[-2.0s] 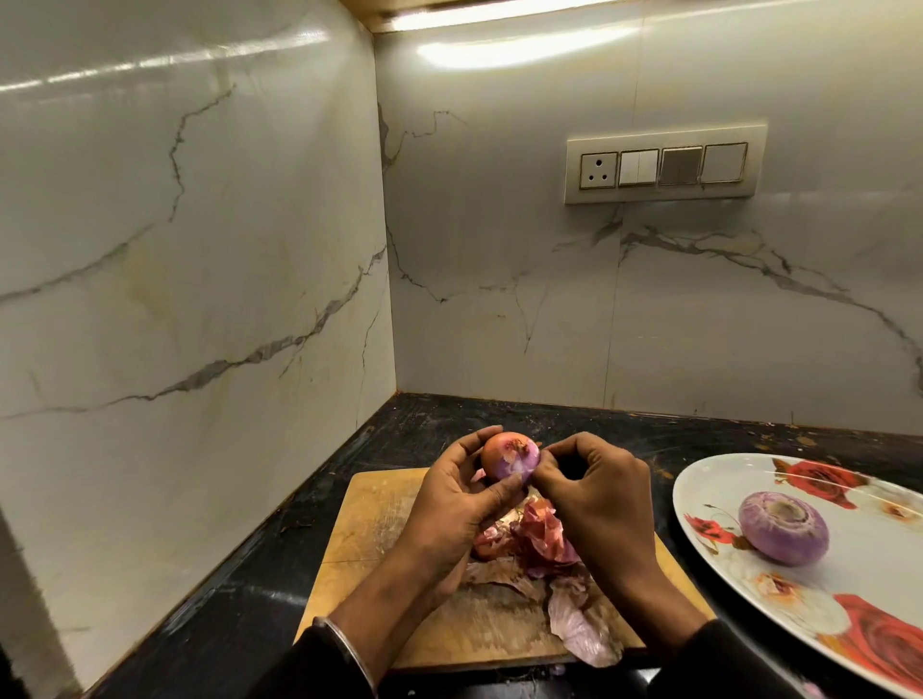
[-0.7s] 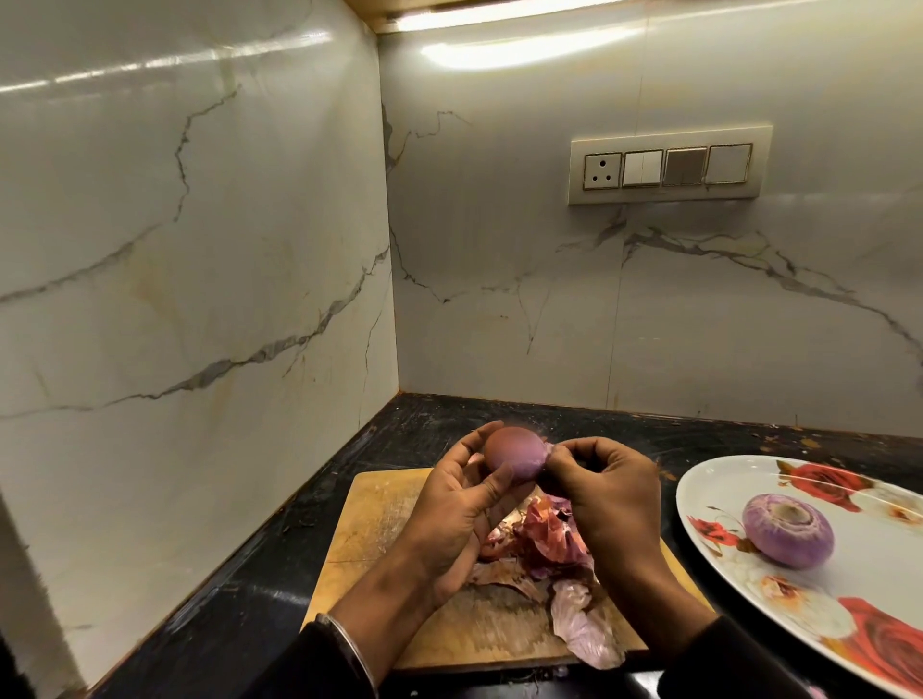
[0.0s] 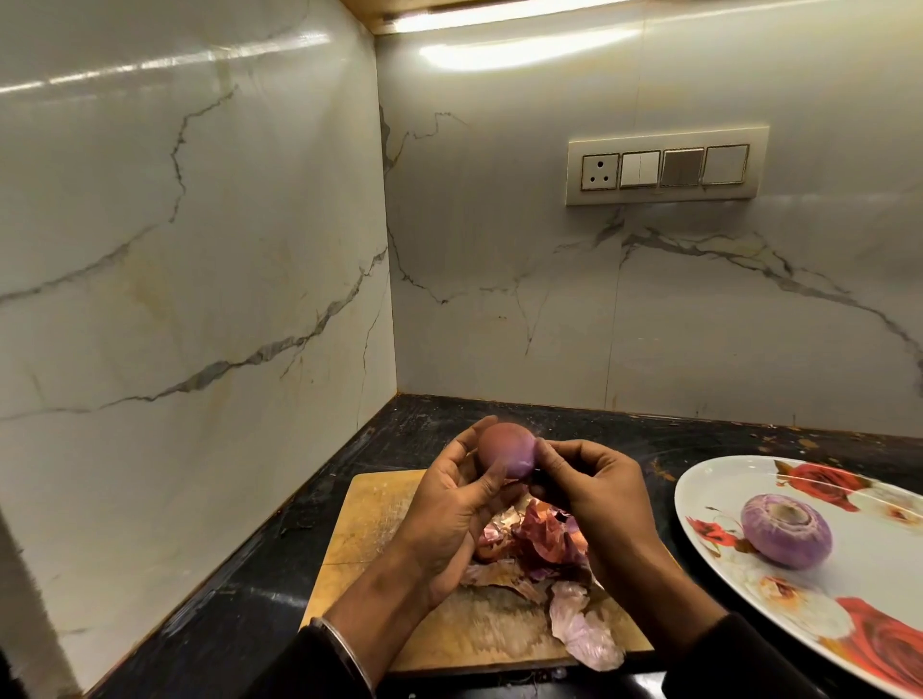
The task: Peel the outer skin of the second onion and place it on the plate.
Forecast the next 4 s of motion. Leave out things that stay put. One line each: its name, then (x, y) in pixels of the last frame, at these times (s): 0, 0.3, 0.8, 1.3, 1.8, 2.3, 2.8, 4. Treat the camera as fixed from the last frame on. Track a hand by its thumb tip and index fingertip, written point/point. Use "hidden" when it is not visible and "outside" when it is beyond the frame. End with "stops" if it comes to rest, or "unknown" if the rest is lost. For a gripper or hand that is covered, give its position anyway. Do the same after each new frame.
left hand: (509, 469)/(501, 427) (518, 475)/(503, 432) (516, 475)/(502, 436) (515, 478)/(487, 436) (516, 475)/(494, 434) (495, 455)/(496, 424) (472, 443)/(494, 430) (502, 460)/(504, 440)
right hand: (539, 448)/(534, 445) (539, 449)/(533, 447) (541, 449)/(537, 447) (530, 456)/(525, 445) (534, 455)/(534, 446) (551, 452)/(543, 439) (529, 463)/(518, 459) (515, 484)/(522, 469)

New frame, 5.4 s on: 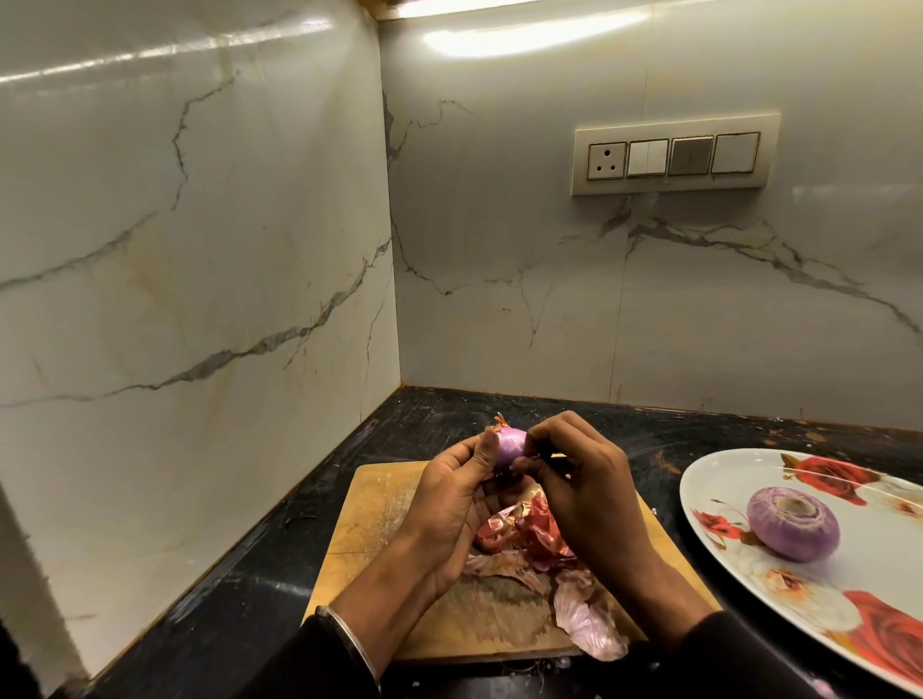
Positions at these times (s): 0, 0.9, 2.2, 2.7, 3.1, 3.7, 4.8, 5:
small red onion: (506, 445) (500, 439) (502, 441) (491, 433) (490, 435) (510, 440) (505, 437) (504, 436)
left hand: (492, 434)/(516, 441) (471, 427)/(496, 431) (474, 428)/(508, 437) (450, 425)/(497, 436) (477, 430)/(493, 424) (493, 436)/(505, 413) (501, 443)/(506, 424) (509, 450)/(494, 421)
right hand: (524, 463)/(523, 452) (509, 462)/(520, 429) (529, 461)/(526, 452) (524, 464)/(525, 454) (512, 460)/(516, 444) (516, 464)/(528, 437) (514, 461)/(528, 441) (518, 451)/(529, 428)

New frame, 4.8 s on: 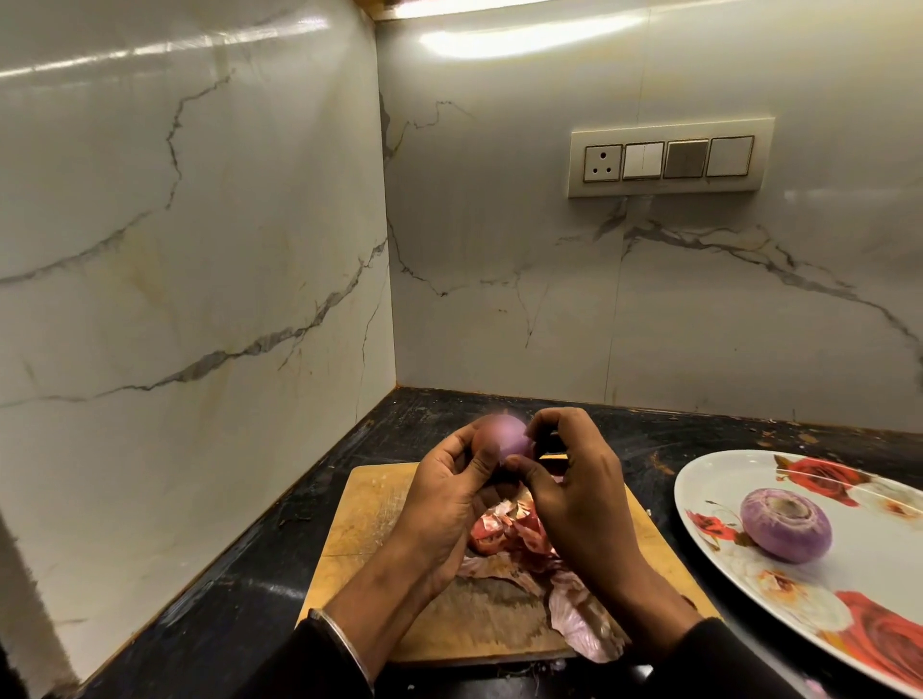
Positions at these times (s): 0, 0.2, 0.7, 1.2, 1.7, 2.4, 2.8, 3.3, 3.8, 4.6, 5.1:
small red onion: (502, 438) (500, 437) (503, 442) (503, 445) (503, 448) (499, 455) (509, 471) (507, 475) (501, 467) (497, 462) (492, 463)
left hand: (497, 445)/(502, 425) (505, 451)/(491, 422) (498, 446)/(487, 419) (510, 453)/(501, 417) (506, 451)/(502, 423) (503, 450)/(502, 426) (512, 459)/(517, 441) (507, 454)/(513, 444) (493, 432)/(505, 430) (486, 426)/(503, 437) (483, 426)/(497, 437)
right hand: (510, 462)/(524, 442) (514, 452)/(525, 429) (530, 440)/(525, 420) (528, 446)/(527, 431) (531, 449)/(524, 433) (522, 449)/(520, 440) (524, 456)/(524, 447) (521, 448)/(520, 445) (518, 453)/(517, 445) (519, 449)/(519, 456) (514, 458)/(508, 442)

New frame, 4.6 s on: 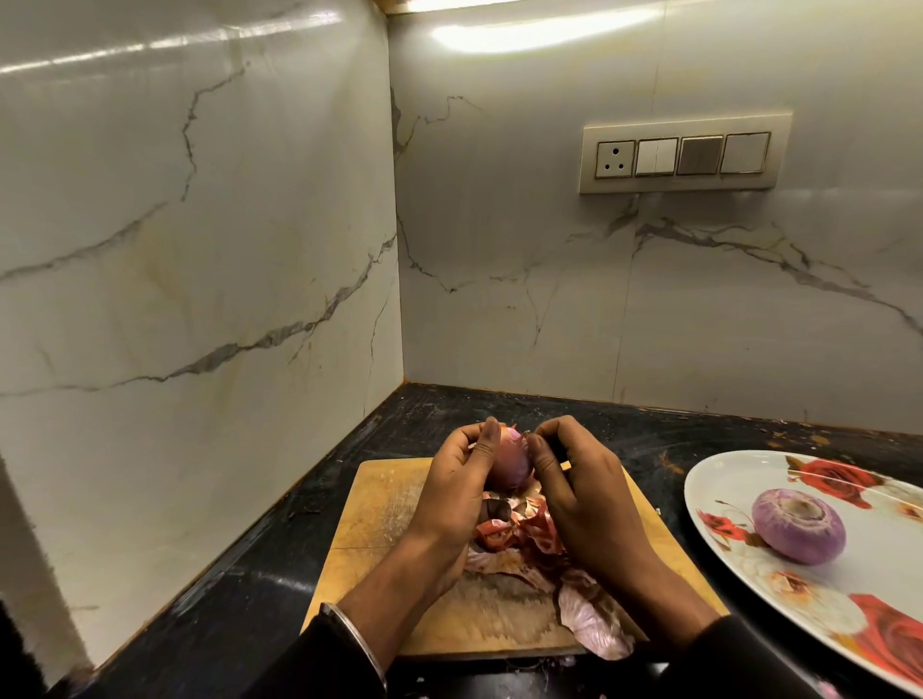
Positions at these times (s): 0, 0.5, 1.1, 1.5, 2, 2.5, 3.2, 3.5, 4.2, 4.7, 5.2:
left hand: (496, 422)/(512, 433) (493, 421)/(506, 433) (511, 433)/(520, 433) (508, 438)/(518, 438) (498, 431)/(511, 444) (497, 426)/(512, 437) (520, 448)/(520, 425) (521, 454)/(525, 433) (511, 444)/(513, 423) (520, 447)/(522, 423) (522, 454)/(526, 431)
right hand: (529, 445)/(529, 452) (524, 454)/(518, 438) (538, 447)/(531, 445) (543, 444)/(535, 451) (528, 452)/(523, 434) (518, 450)/(519, 433) (541, 452)/(539, 450) (549, 451)/(541, 452) (534, 446)/(537, 435) (539, 450)/(540, 440) (550, 451)/(540, 455)

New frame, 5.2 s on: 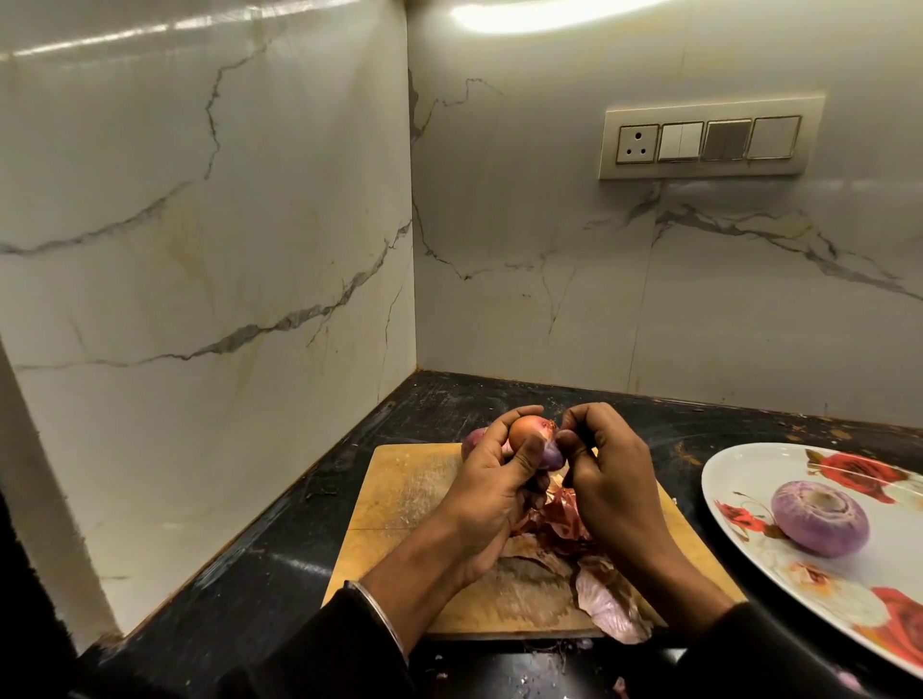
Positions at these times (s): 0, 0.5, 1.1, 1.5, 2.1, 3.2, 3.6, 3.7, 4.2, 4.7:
small red onion: (537, 442) (540, 442) (541, 435) (530, 434) (532, 434) (525, 432) (535, 436) (541, 437) (542, 441) (526, 427)
left hand: (541, 439)/(544, 417) (519, 424)/(549, 453) (533, 435)/(529, 406) (527, 428)/(531, 404) (540, 441)/(531, 405) (526, 425)/(520, 406) (539, 435)/(528, 407) (543, 438)/(534, 409) (535, 432)/(541, 421) (504, 417)/(539, 427)
right hand: (568, 438)/(559, 441) (571, 437)/(561, 431) (572, 422)/(575, 409) (547, 441)/(553, 420) (558, 443)/(560, 432) (552, 439)/(550, 420) (569, 439)/(560, 431) (575, 440)/(563, 436) (578, 448)/(564, 435) (570, 444)/(555, 437)

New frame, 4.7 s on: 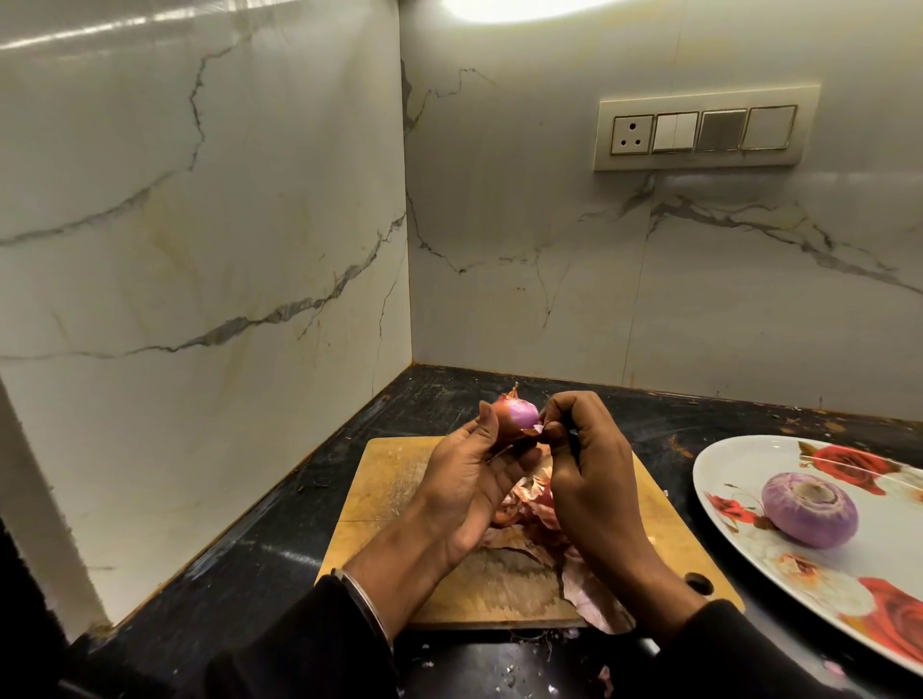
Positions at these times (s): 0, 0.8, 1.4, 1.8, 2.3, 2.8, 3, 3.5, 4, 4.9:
left hand: (493, 409)/(529, 419) (485, 402)/(519, 413) (472, 407)/(518, 420) (479, 397)/(512, 405) (490, 400)/(499, 388) (507, 410)/(515, 401) (505, 410)/(515, 403) (511, 412)/(505, 406) stops
right hand: (559, 436)/(544, 429) (551, 428)/(544, 428) (563, 429)/(549, 426) (549, 434)/(544, 432) (517, 440)/(528, 419) (555, 413)/(548, 395) (542, 417)/(542, 396) (535, 430)/(535, 411) (531, 428)/(532, 401) (532, 431)/(533, 415)

